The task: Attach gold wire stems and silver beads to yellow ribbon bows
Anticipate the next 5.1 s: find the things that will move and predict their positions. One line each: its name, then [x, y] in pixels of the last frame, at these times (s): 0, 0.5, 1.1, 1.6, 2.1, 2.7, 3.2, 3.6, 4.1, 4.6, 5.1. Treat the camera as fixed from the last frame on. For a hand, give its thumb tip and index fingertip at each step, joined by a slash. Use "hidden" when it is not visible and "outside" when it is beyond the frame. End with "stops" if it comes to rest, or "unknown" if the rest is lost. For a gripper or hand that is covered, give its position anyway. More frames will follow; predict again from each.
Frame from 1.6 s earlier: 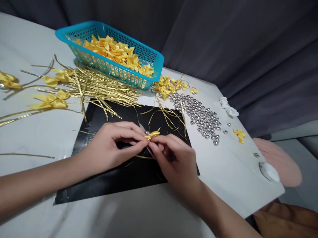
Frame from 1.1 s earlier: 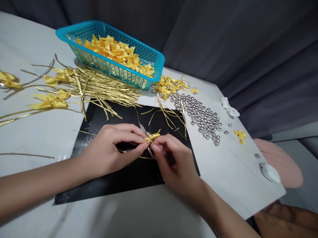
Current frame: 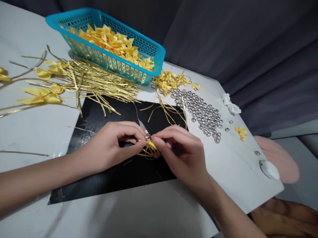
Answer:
yellow ribbon bow with silver bead: [151, 145] [150, 148] [151, 148] [152, 137] [149, 129] [147, 128] [149, 129] [146, 132] [147, 131] [144, 129] [142, 117]
left hand: [146, 142]/[144, 152] [145, 143]/[139, 153] [144, 145]/[146, 154] [146, 138]/[147, 148] [146, 136]/[148, 145] [143, 133]/[144, 139] [145, 137]/[146, 145] [145, 140]/[144, 148] [145, 138]/[143, 148] [147, 139]/[145, 149] [142, 122]/[141, 130]
right hand: [155, 140]/[150, 143] [154, 139]/[150, 146] [160, 134]/[153, 139] [156, 143]/[153, 148] [151, 140]/[145, 142] [164, 136]/[162, 133] [151, 140]/[146, 136] [152, 136]/[146, 138] [152, 144]/[143, 138] [150, 137]/[145, 140] [151, 128]/[150, 135]

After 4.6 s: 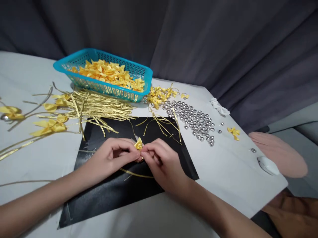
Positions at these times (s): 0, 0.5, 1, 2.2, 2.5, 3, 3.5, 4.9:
yellow ribbon bow with silver bead: [139, 145] [136, 134] [151, 150] [151, 150] [151, 148] [148, 140] [148, 142] [146, 143]
needle with yellow thread: hidden hidden [153, 140] [223, 109] [181, 129] [155, 141] [153, 141] hidden
left hand: [142, 154]/[141, 163] [136, 139]/[136, 145] [145, 153]/[149, 160] [146, 153]/[148, 160] [147, 151]/[148, 160] [148, 145]/[145, 153] [146, 142]/[144, 151] [146, 149]/[144, 157]
right hand: [145, 151]/[141, 155] [145, 143]/[145, 149] [153, 131]/[149, 149] unknown

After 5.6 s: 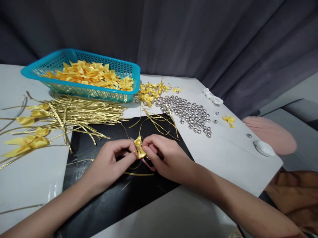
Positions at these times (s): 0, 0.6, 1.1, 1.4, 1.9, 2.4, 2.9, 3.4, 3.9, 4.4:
yellow ribbon bow with silver bead: [140, 147] [141, 149] [141, 145] [143, 148] [135, 151] [141, 138] [139, 139] [142, 144] [134, 144] [132, 141]
left hand: [139, 153]/[134, 162] [137, 150]/[131, 163] [141, 150]/[134, 155] [141, 150]/[139, 150] [139, 139]/[135, 147] [140, 150]/[142, 161] [140, 142]/[133, 138] [143, 146]/[142, 150] [140, 148]/[134, 147] [135, 143]/[131, 146]
right hand: [145, 149]/[143, 151] [152, 142]/[152, 146] [143, 146]/[144, 148] [145, 145]/[142, 135] [138, 150]/[147, 146] [145, 139]/[144, 137] [145, 139]/[145, 138] [143, 137]/[143, 135] [141, 130]/[146, 151] [141, 138]/[135, 140]

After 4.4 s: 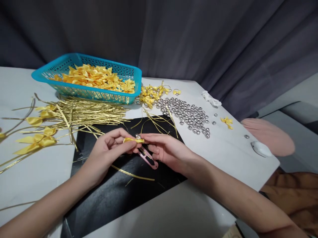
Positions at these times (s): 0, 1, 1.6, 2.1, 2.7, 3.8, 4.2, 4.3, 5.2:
yellow ribbon bow with silver bead: [135, 140] [124, 141] [119, 141] [136, 139] [136, 142] [144, 144] [146, 143] [145, 144] [138, 140]
needle with yellow thread: hidden [135, 145] [149, 140] [190, 117] [190, 95] [152, 155] [154, 157] [154, 158] [179, 126]
left hand: [138, 141]/[134, 144] [123, 142]/[126, 137] [119, 139]/[117, 139] [137, 139]/[129, 145] [138, 143]/[132, 148] [141, 147]/[138, 140] [147, 149]/[145, 138] [148, 149]/[146, 139] [139, 137]/[138, 139]
right hand: [143, 137]/[138, 139] [132, 154]/[128, 145] [156, 143]/[159, 143] [197, 115]/[195, 118] [189, 88]/[192, 92] [151, 146]/[158, 153] [151, 148]/[160, 154] [150, 147]/[159, 154] [192, 125]/[186, 125]

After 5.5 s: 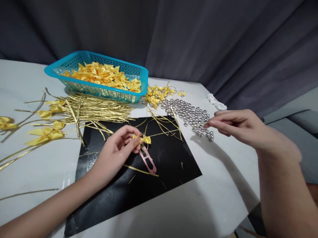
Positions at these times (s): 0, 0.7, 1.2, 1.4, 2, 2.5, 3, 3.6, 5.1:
yellow ribbon bow with silver bead: [143, 139] [144, 140] [149, 144] [149, 144] [146, 140] [145, 143] [145, 141] [146, 138] [147, 149]
needle with yellow thread: [191, 128] [192, 122] [173, 139] [162, 148] [160, 148] [162, 148] [159, 164] [159, 177] [158, 175]
short gold twist tie: hidden hidden [149, 135] [161, 130] [175, 153] [175, 141] [176, 176] hidden hidden
left hand: [144, 138]/[141, 137] [144, 137]/[144, 140] [149, 143]/[147, 141] [149, 142]/[146, 141] [146, 139]/[142, 137] [145, 141]/[141, 139] [145, 139]/[142, 140] [144, 138]/[146, 134] [155, 151]/[152, 150]
right hand: [208, 124]/[206, 130] [203, 120]/[204, 123] [149, 148]/[156, 141] [157, 134]/[163, 142] [159, 143]/[171, 148] [172, 140]/[175, 151] [179, 168]/[171, 176] [161, 158]/[150, 148] [154, 149]/[154, 151]

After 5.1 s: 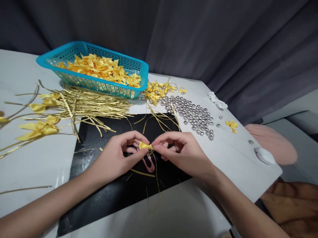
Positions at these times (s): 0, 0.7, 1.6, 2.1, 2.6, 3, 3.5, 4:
yellow ribbon bow with silver bead: [146, 147] [143, 151] [143, 154] [142, 153] [141, 157] [142, 159] [144, 157] [145, 155]
needle with yellow thread: [157, 173] [157, 177] [158, 178] [158, 178] [158, 178] [158, 179] [158, 181] [158, 182]
left hand: [154, 149]/[151, 148] [150, 152]/[148, 152] [152, 157]/[146, 155] [150, 158]/[146, 155] [149, 161]/[144, 159] [149, 158]/[143, 154] [148, 158]/[145, 150] [149, 158]/[144, 149]
right hand: [152, 147]/[152, 148] [150, 152]/[150, 154] [148, 150]/[148, 152] [148, 152]/[148, 153] [146, 153]/[147, 156] [153, 156]/[146, 163] [149, 156]/[147, 156] [149, 156]/[149, 162]

